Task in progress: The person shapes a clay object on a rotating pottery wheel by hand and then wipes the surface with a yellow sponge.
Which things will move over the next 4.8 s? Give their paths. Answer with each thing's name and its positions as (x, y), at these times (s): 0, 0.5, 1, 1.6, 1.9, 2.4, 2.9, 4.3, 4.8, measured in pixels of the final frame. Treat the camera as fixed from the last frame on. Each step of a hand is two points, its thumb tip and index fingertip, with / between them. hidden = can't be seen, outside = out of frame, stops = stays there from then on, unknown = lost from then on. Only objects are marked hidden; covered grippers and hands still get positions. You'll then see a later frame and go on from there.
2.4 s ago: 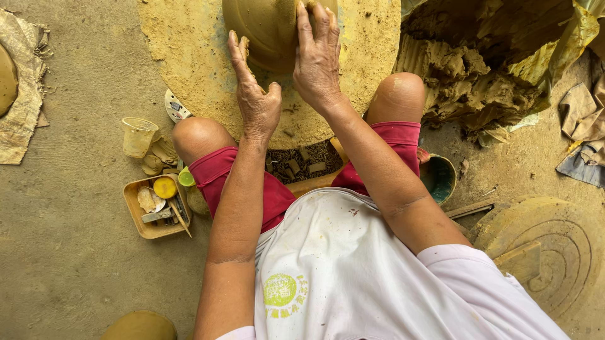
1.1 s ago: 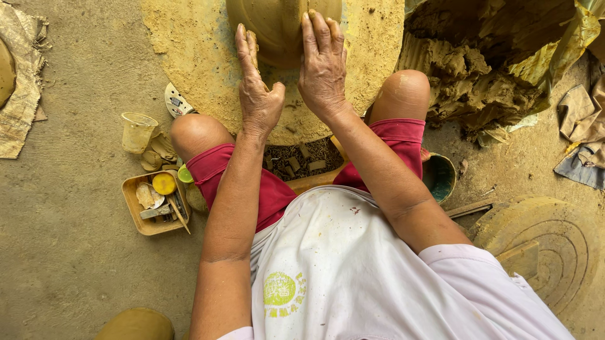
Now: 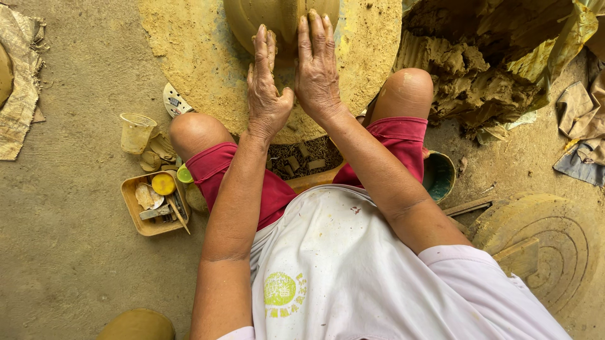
left hand: (284, 87)/(261, 30) (251, 87)/(231, 39) (251, 100)/(232, 51) (260, 105)/(240, 56) (261, 105)/(237, 64) (261, 110)/(231, 63) (255, 110)/(226, 60) (250, 101)/(234, 55) (246, 101)/(232, 56)
right hand: (307, 55)/(306, 18) (315, 75)/(306, 39) (326, 48)/(311, 32) (327, 56)/(308, 11) (312, 82)/(305, 53) (263, 78)/(283, 24) (283, 87)/(288, 40) (260, 71)/(283, 17) (283, 95)/(292, 49)

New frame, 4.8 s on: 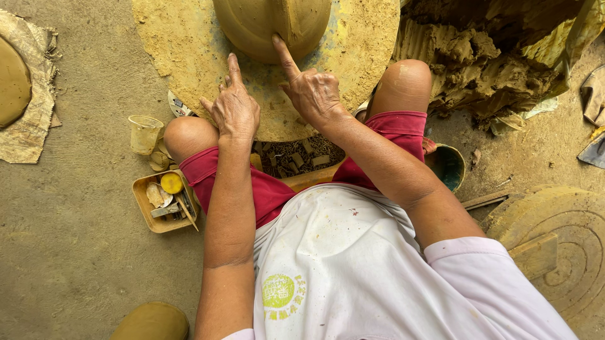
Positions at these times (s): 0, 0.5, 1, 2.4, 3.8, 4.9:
left hand: (244, 98)/(227, 53) (245, 99)/(233, 55) (254, 103)/(242, 58) (262, 103)/(248, 57) (259, 104)/(251, 64) (256, 100)/(227, 62)
right hand: (279, 89)/(284, 42) (295, 106)/(294, 75) (317, 56)/(327, 59) (298, 72)/(320, 33) (314, 41)/(309, 2) (327, 54)/(321, 10)

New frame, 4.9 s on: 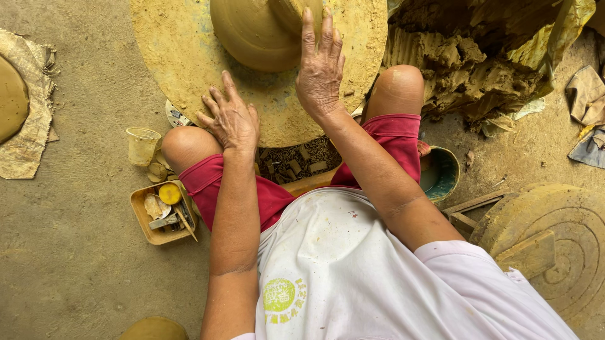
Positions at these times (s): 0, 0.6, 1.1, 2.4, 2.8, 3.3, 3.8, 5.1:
left hand: (251, 107)/(222, 72) (248, 107)/(221, 71) (255, 111)/(231, 76) (261, 114)/(234, 80) (260, 113)/(233, 78) (260, 114)/(234, 78) (251, 107)/(228, 85) (263, 112)/(232, 81)
right hand: (319, 61)/(311, 20) (332, 60)/(320, 17) (326, 47)/(312, 4) (280, 56)/(310, 11) (288, 51)/(318, 13) (296, 46)/(326, 13) (339, 33)/(329, 0) (331, 26)/outside

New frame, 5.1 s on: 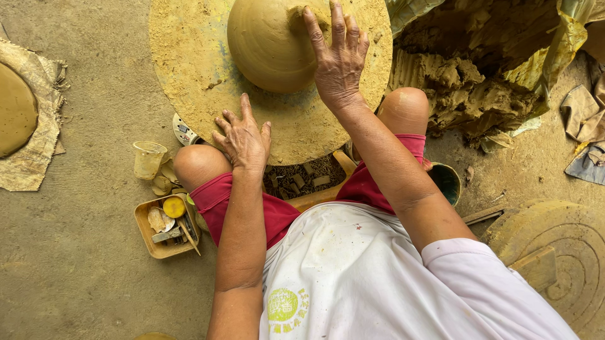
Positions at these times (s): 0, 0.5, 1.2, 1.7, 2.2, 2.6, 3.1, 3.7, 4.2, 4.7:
right hand: (338, 44)/(310, 14) (339, 41)/(308, 10) (347, 22)/outside (332, 42)/(314, 15) (334, 53)/(308, 24) (356, 59)/(336, 24) (361, 53)/(352, 25) (345, 45)/(328, 13) (349, 44)/(347, 47) (352, 42)/(324, 15)

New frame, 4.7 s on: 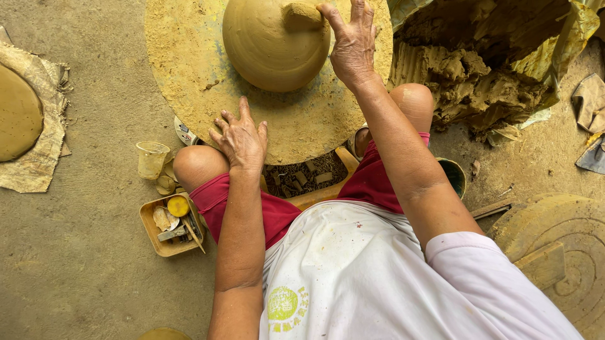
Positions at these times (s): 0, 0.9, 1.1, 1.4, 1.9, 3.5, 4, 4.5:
round pottery wheel: (268, 59) (271, 60) (271, 60) (268, 60) (267, 58) (265, 46) (243, 30) (260, 38)
domed clay lid with handle: (276, 40) (277, 41) (277, 42) (275, 42) (274, 40) (264, 18) (240, 15) (253, 15)
left hand: (265, 124)/(240, 97) (265, 125)/(241, 98) (266, 125)/(242, 98) (263, 125)/(240, 101) (262, 125)/(241, 103) (252, 122)/(245, 110) (249, 148)/(237, 126) (286, 154)/(276, 129)
right hand: (351, 36)/(321, 9) (317, 31)/(322, 5) (340, 27)/outside (296, 64)/(318, 24) (306, 43)/(330, 17) outside (439, 164)/(440, 157) (409, 174)/(410, 173)

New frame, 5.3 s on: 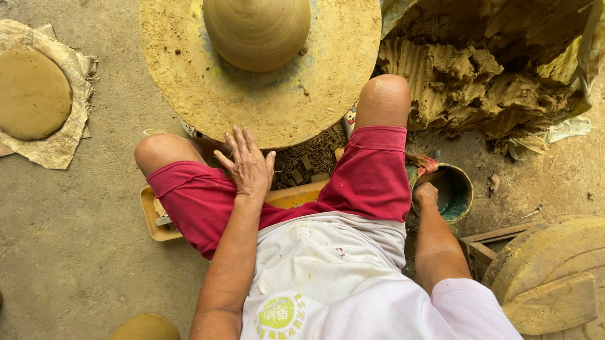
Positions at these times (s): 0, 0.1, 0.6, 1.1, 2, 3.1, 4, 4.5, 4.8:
domed clay lid with handle: (256, 28) (257, 28) (260, 28) (261, 24) (272, 35) (259, 20) (266, 25) (267, 28) (261, 25)
left hand: (277, 153)/(249, 126) (279, 157)/(249, 127) (287, 159)/(266, 127) (261, 133)/(243, 105) (223, 85)/(196, 63) (220, 83)/(200, 57) stops
right hand: (419, 191)/(423, 188) (420, 190)/(424, 188) (415, 192)/(420, 191) (417, 191)/(425, 191) outside outside outside outside (270, 15)/outside

